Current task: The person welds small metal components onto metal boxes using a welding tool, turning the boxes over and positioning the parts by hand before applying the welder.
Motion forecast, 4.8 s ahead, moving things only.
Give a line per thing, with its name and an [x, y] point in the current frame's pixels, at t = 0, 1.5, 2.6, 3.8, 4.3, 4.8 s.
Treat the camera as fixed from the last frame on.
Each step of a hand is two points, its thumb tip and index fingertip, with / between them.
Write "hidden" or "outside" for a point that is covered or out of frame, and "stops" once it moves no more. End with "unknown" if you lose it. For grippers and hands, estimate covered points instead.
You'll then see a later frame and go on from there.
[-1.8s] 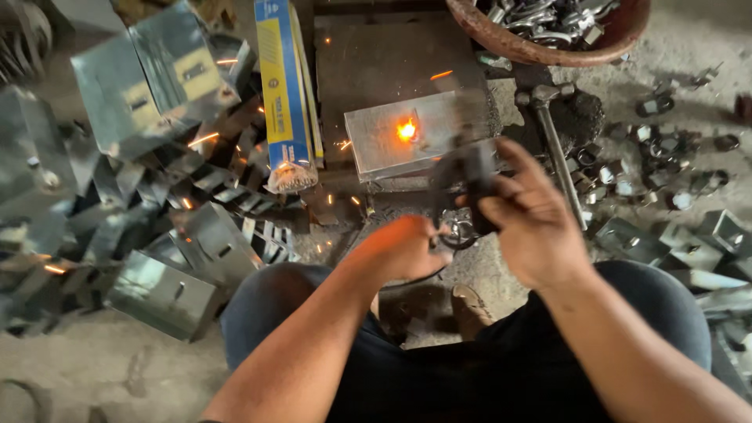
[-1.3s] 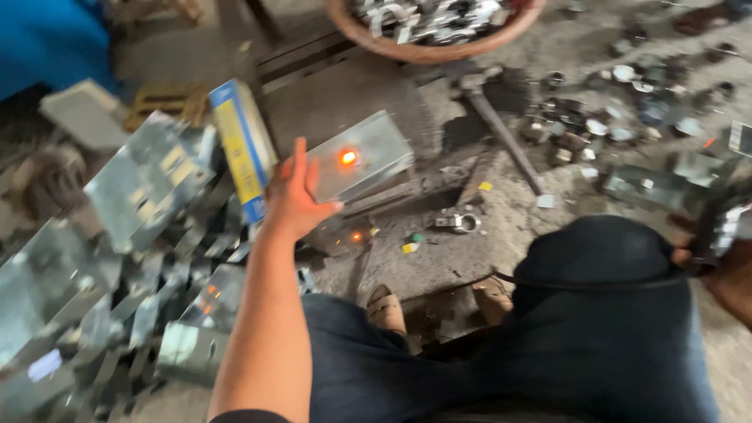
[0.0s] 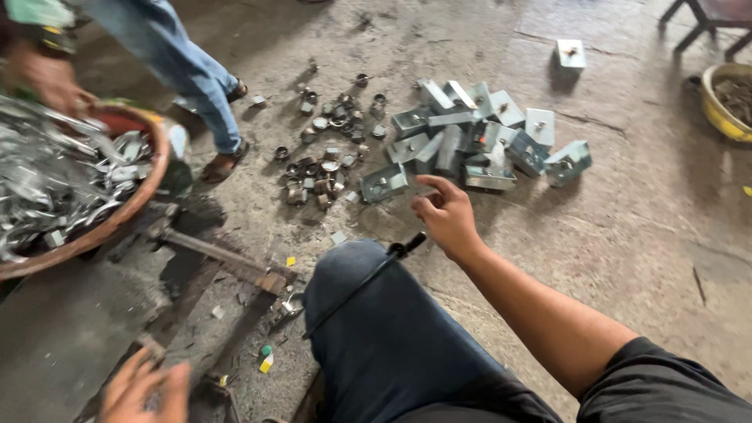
galvanized metal box: hidden outside [162, 404] [173, 420] [169, 412] [172, 410]
ball-peen hammer: [211, 250] [211, 250] [211, 250] [211, 250] [241, 271] hidden
steel ring latch: hidden hidden hidden [134, 383] [134, 408] [134, 404]
left hand: [192, 368]/[171, 358] outside [144, 263]/[121, 254] [81, 378]/[102, 372] [102, 395]/[100, 398] [102, 395]/[103, 394]
right hand: [413, 201]/[414, 181] [212, 348]/[206, 335] [209, 385]/[215, 362] [217, 337]/[199, 298] [277, 287]/[263, 257] [257, 326]/[241, 287]

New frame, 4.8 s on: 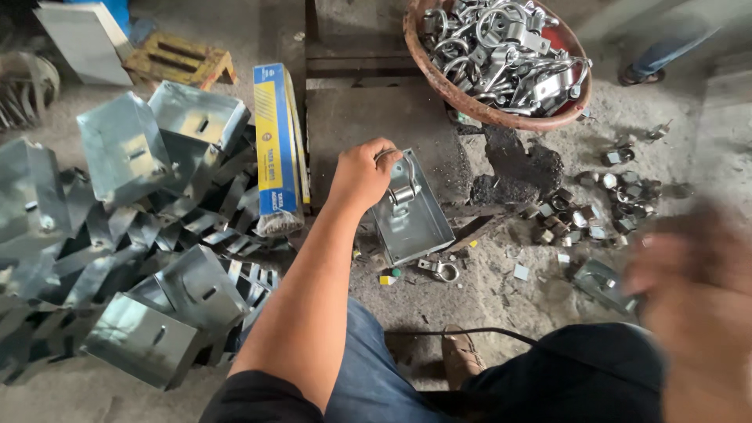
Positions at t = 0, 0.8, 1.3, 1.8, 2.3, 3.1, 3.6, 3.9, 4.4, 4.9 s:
black welding electrode holder: hidden hidden hidden hidden [667, 191] hidden hidden hidden hidden [453, 185]
galvanized metal box: [410, 211] [418, 210] [421, 211] [411, 205] [420, 214] [376, 172] [385, 166] stops
ball-peen hammer: hidden hidden [548, 189] [670, 295] [569, 185] [521, 191] [534, 205] stops
steel ring latch: [399, 180] [404, 180] [408, 191] [397, 191] [410, 186] [397, 163] [389, 149] stops
left hand: [399, 153]/[395, 152] [403, 151]/[399, 151] [414, 168]/[410, 163] [385, 168]/[380, 160] [402, 161]/[400, 152] [379, 158]/[373, 150] [388, 150]/[381, 144] [376, 146]/[376, 139] stops
right hand: [585, 262]/[596, 223] [628, 257]/[632, 247] [551, 285]/[555, 253] [591, 311]/[598, 296] [558, 258]/[566, 239] [520, 236]/[536, 208] [650, 292]/[670, 287] [684, 286]/[685, 288] [659, 211]/[609, 205] [442, 215]/[472, 181]

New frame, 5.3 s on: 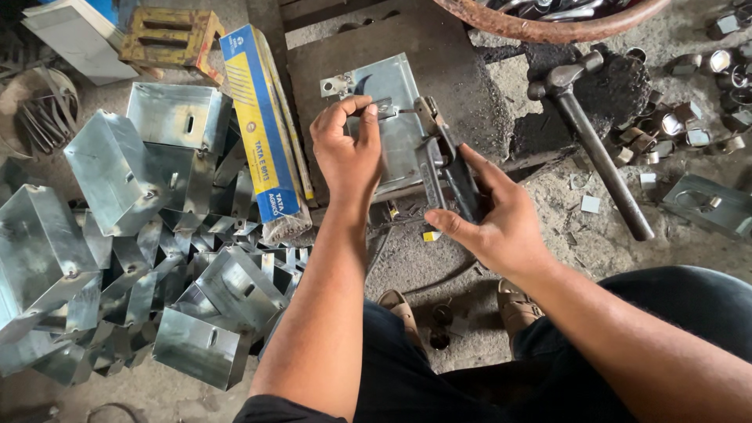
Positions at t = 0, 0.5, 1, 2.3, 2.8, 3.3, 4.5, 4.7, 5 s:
black welding electrode holder: [447, 165] [443, 165] [441, 166] [464, 150] [490, 144] [525, 135] [575, 111] [549, 132] [507, 142]
galvanized metal box: [378, 123] [380, 122] [380, 124] [381, 131] [381, 131] [366, 137] [428, 153] [408, 171] [415, 164]
steel ring latch: [384, 109] [384, 109] [384, 109] [384, 109] [384, 109] [384, 109] [413, 116] [403, 158] [414, 158]
left hand: [373, 109]/[369, 105] [374, 108]/[369, 105] [371, 109]/[367, 105] [372, 114]/[368, 111] [367, 150]/[335, 137] [421, 177]/[335, 165] [374, 173]/[337, 126] [358, 215]/[332, 128] [348, 211]/[309, 151]
right hand: [430, 223]/[467, 151] [422, 221]/[464, 148] [421, 220]/[455, 146] [443, 202]/[483, 130] [482, 184]/[507, 124] [516, 166]/[535, 107] [588, 124]/[582, 91] [563, 138]/[558, 100] [503, 171]/[516, 124]

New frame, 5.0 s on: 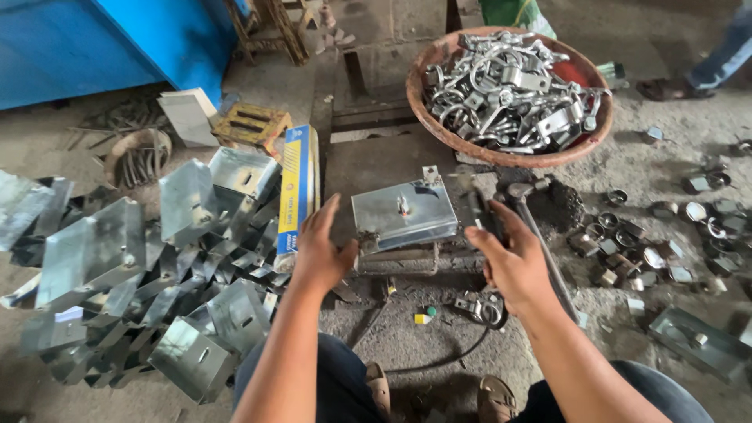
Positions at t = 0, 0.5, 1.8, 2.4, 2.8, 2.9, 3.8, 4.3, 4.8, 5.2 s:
black welding electrode holder: [482, 214] [443, 229] [446, 239] [442, 237] [477, 214] [463, 219] [435, 247] [435, 245] stops
left hand: [358, 251]/[338, 200] [361, 239]/[358, 239] [363, 229]/[360, 232] [360, 227]/[358, 230] [345, 222]/[347, 222] [342, 222]/[344, 222] [330, 222]/[333, 226] stops
right hand: [474, 231]/[493, 204] [432, 257]/[455, 220] [434, 261]/[450, 229] [434, 263]/[447, 234] [491, 235]/[475, 215] [481, 242]/[471, 213] [436, 271]/[440, 245] [439, 270]/[445, 244] stops

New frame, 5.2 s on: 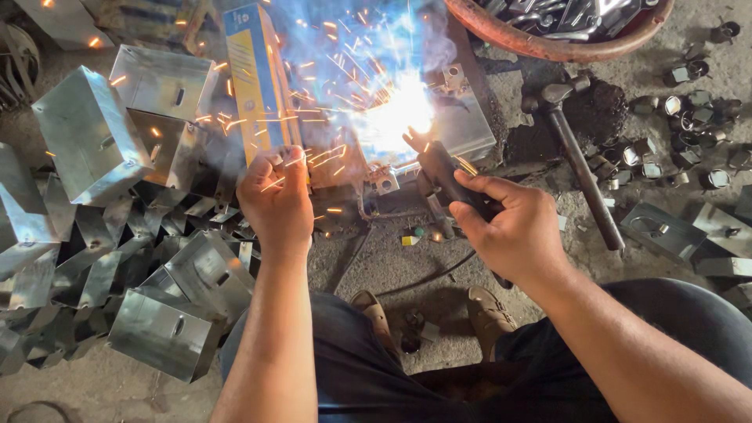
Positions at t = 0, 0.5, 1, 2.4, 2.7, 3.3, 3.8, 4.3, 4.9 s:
black welding electrode holder: [451, 179] [598, 97] outside outside [649, 287] [567, 213] [543, 208] [538, 213] [527, 218]
galvanized metal box: [423, 129] [423, 129] [409, 117] outside outside hidden hidden hidden hidden
welding electrode rod: hidden hidden hidden hidden hidden hidden hidden [266, 211] [245, 234]
left hand: [295, 152]/[299, 155] [338, 158]/[332, 180] [360, 150]/[367, 162] [326, 173]/[325, 153] [227, 198]/[231, 186] [280, 175]/[265, 181] [278, 173]/[274, 173] [267, 237]/[259, 246] [169, 278]/[151, 268]
right hand: [456, 208]/[461, 176] [609, 134]/[579, 88] outside/[732, 301] outside [624, 303]/[684, 265] [538, 241]/[572, 196] [517, 230]/[550, 187] [515, 242]/[537, 198] [505, 244]/[522, 205]

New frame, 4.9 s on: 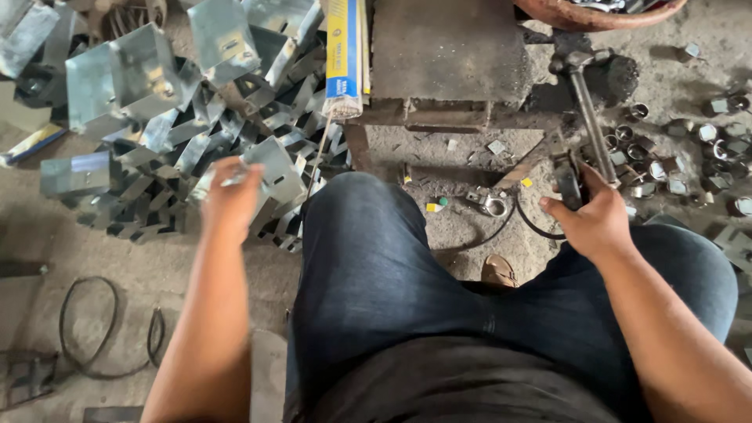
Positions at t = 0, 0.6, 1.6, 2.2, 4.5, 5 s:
galvanized metal box: [223, 38] [223, 38] [223, 38] [223, 38] [238, 40] [491, 107]
welding electrode rod: [318, 159] [310, 157] [478, 175] [474, 173] hidden [707, 206]
left hand: [258, 174]/[245, 168] [278, 205]/[285, 199] [407, 202]/[405, 200] [402, 194]/[399, 184] [254, 26]/[253, 13] [480, 78]/[474, 59]
right hand: [543, 203]/[566, 172] [550, 198]/[565, 177] [545, 195]/[552, 187] [567, 207]/[563, 172] unknown

